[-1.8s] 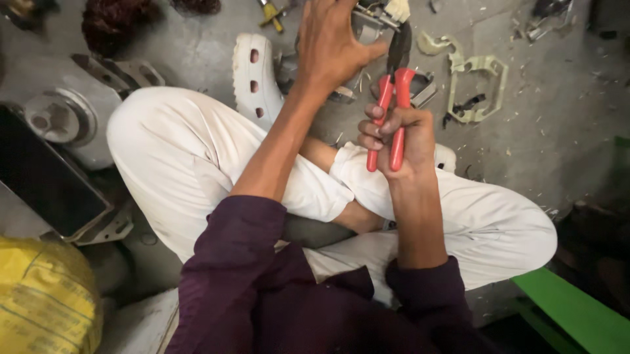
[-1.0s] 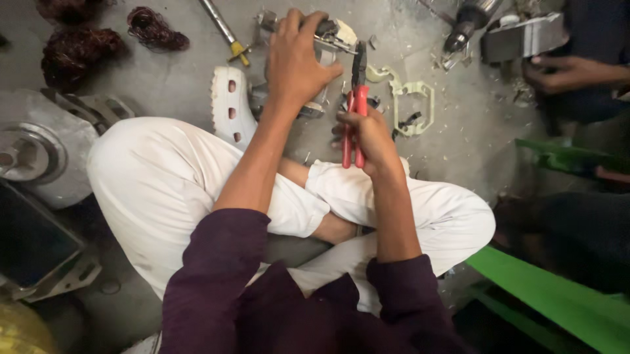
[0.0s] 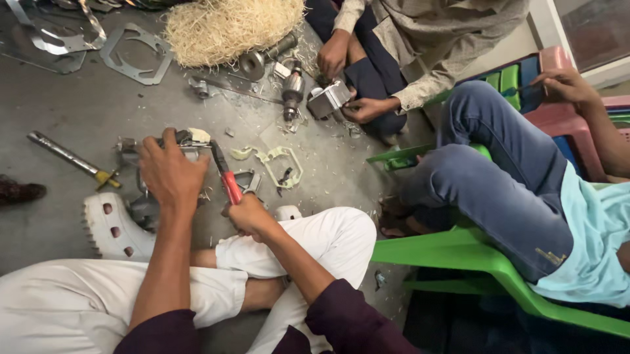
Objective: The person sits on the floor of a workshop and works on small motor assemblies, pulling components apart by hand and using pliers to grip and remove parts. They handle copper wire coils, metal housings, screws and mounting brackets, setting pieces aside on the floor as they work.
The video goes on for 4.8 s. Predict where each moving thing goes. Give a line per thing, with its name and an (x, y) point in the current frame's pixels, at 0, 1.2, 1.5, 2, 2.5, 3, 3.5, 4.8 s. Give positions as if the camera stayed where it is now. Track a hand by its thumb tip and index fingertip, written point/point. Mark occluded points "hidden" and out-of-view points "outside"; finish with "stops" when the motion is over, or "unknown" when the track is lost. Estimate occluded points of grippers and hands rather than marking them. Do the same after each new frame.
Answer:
metal motor assembly: (167, 175) (172, 170) (174, 169) (172, 175) (174, 159) (191, 183) (195, 182) (187, 177)
left hand: (205, 154)/(172, 131) (207, 151)/(174, 127) (208, 152)/(175, 128) (212, 159)/(180, 134) (199, 146)/(175, 121) (212, 149)/(181, 118) (214, 160)/(188, 131) (247, 178)/(251, 198)
right hand: (218, 208)/(224, 213) (241, 195)/(241, 201) (235, 206)/(239, 208) (230, 213)/(229, 206) (222, 197)/(225, 187) (231, 205)/(232, 207) (234, 210)/(230, 205) (244, 220)/(242, 213)

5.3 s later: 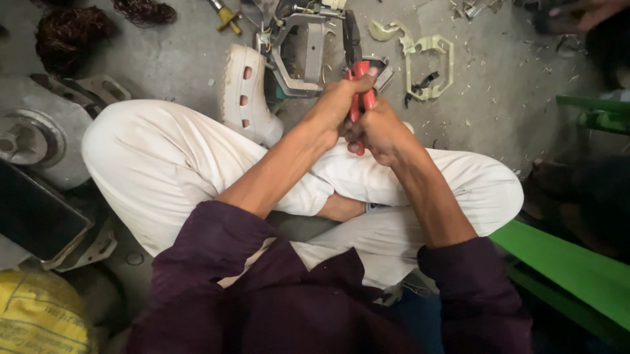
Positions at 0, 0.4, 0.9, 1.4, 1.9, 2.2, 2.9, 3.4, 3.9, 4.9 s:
red-handled pliers: (358, 73) (360, 74) (358, 68) (387, 51) (373, 46) (384, 42) (363, 66) (349, 65) (356, 68) (391, 51)
metal motor assembly: (303, 47) (303, 47) (303, 47) (287, 30) (293, 32) (291, 34) (293, 38) (292, 37) (294, 34) (308, 38)
left hand: (373, 72)/(366, 101) (374, 73)/(369, 100) (348, 87)/(333, 92) (304, 32)/outside (299, 36)/outside (294, 31)/outside outside outside outside (336, 84)/(281, 27)
right hand: (351, 131)/(350, 115) (355, 132)/(350, 113) (356, 108)/(350, 103) (373, 77)/(373, 80) (353, 68)/(352, 72) (355, 61)/(351, 67) (333, 98)/(336, 93) (335, 100)/(334, 95) (343, 102)/(344, 95) (364, 85)/(372, 64)

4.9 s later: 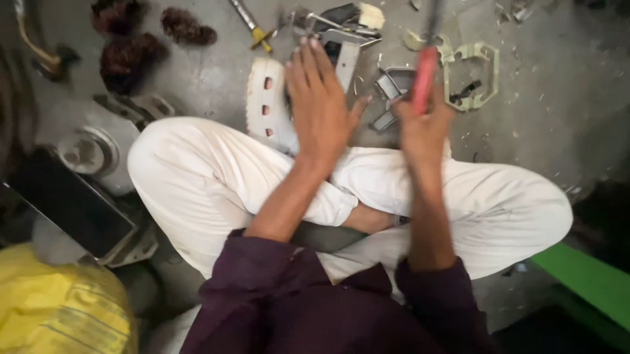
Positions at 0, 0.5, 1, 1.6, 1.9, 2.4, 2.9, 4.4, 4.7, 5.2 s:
red-handled pliers: (426, 61) (347, 7) outside outside (480, 27) (481, 21) (475, 33) (460, 43) (461, 46) (456, 50)
metal motor assembly: (337, 54) (331, 51) (345, 55) (346, 56) (337, 57) (352, 45) (342, 50) (350, 67) (347, 66) (333, 65)
left hand: (367, 96)/(312, 43) (362, 79)/(344, 63) (375, 77)/(350, 59) (372, 83)/(347, 61) (372, 80)/(342, 70) (365, 80)/(350, 62) (339, 99)/(341, 86) (334, 74)/(327, 51) (325, 77)/(320, 53) (312, 70)/(301, 45)
right hand: (396, 96)/(406, 75) (400, 7)/outside outside (464, 30)/outside (467, 83)/(488, 26) (454, 67)/(483, 34) (452, 65)/(470, 43) (439, 71)/(459, 50) stops

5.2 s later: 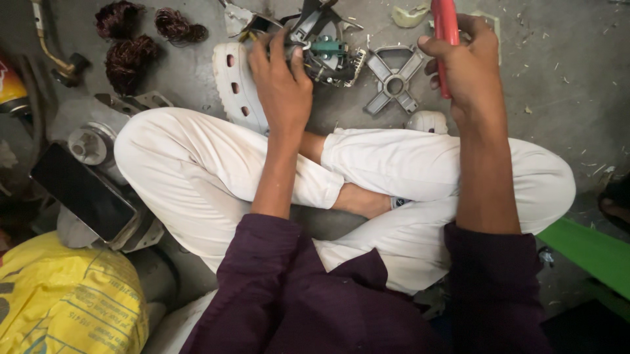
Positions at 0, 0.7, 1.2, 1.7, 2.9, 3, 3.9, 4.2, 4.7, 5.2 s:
red-handled pliers: (444, 14) (383, 40) (390, 29) stops
metal motor assembly: (315, 43) (325, 52) (342, 61) (314, 57) (314, 57) (314, 57) (314, 57) (323, 56) (326, 57) outside
left hand: (298, 52)/(284, 27) (322, 66)/(301, 36) (340, 84)/(320, 50) (299, 77)/(277, 36) (36, 208)/(42, 214) (45, 200)/(42, 206) outside (292, 27)/(280, 3) (289, 35)/(285, 9) (271, 2)/outside
right hand: (424, 41)/(448, 18) (396, 73)/(411, 30) (406, 63)/(408, 37) (255, 166)/(263, 146) unknown

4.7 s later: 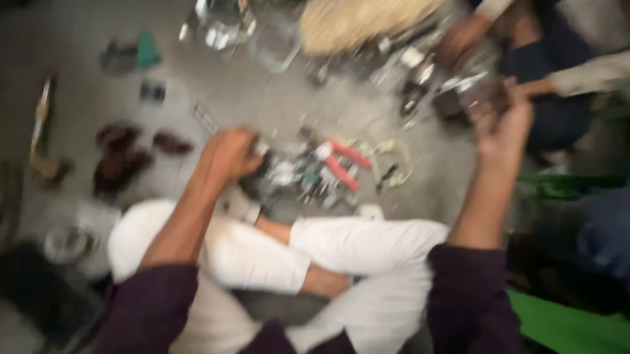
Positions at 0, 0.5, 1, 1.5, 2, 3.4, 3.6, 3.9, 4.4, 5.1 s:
metal motor assembly: (285, 172) (264, 130) (262, 124) (263, 126) (264, 130) (271, 129) (270, 130) (275, 135) (265, 130) (264, 131)
left hand: (258, 157)/(256, 140) (251, 138)/(246, 116) (250, 133)/(246, 108) (258, 130)/(253, 110) (264, 125)/(257, 105) (245, 139)/(262, 113) (248, 138)/(264, 114) (254, 143)/(273, 120) (239, 135)/(256, 115) (266, 151)/(257, 117)
right hand: (513, 82)/(498, 83) (387, 132)/(391, 118) (335, 176)/(339, 162) (286, 208)/(277, 203) (335, 175)/(329, 164) (462, 173)/(473, 167) outside (430, 138)/(431, 130) (404, 143)/(398, 133) (372, 171)/(365, 164)

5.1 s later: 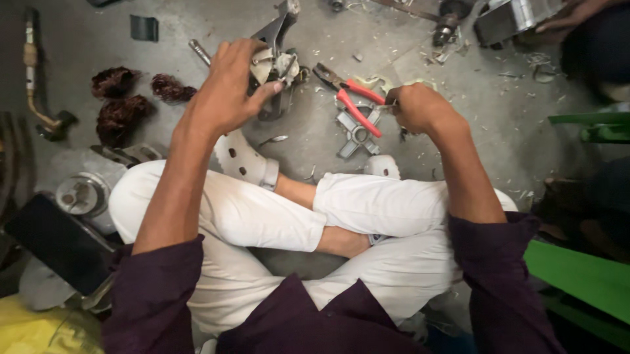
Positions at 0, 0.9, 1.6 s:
metal motor assembly: (272, 65) (296, 64) (320, 83)
left hand: (276, 89)/(262, 47) (302, 97)/(302, 65) (318, 114)/(331, 89)
right hand: (398, 112)/(389, 104) (359, 94)/(360, 78) (330, 124)/(342, 91)

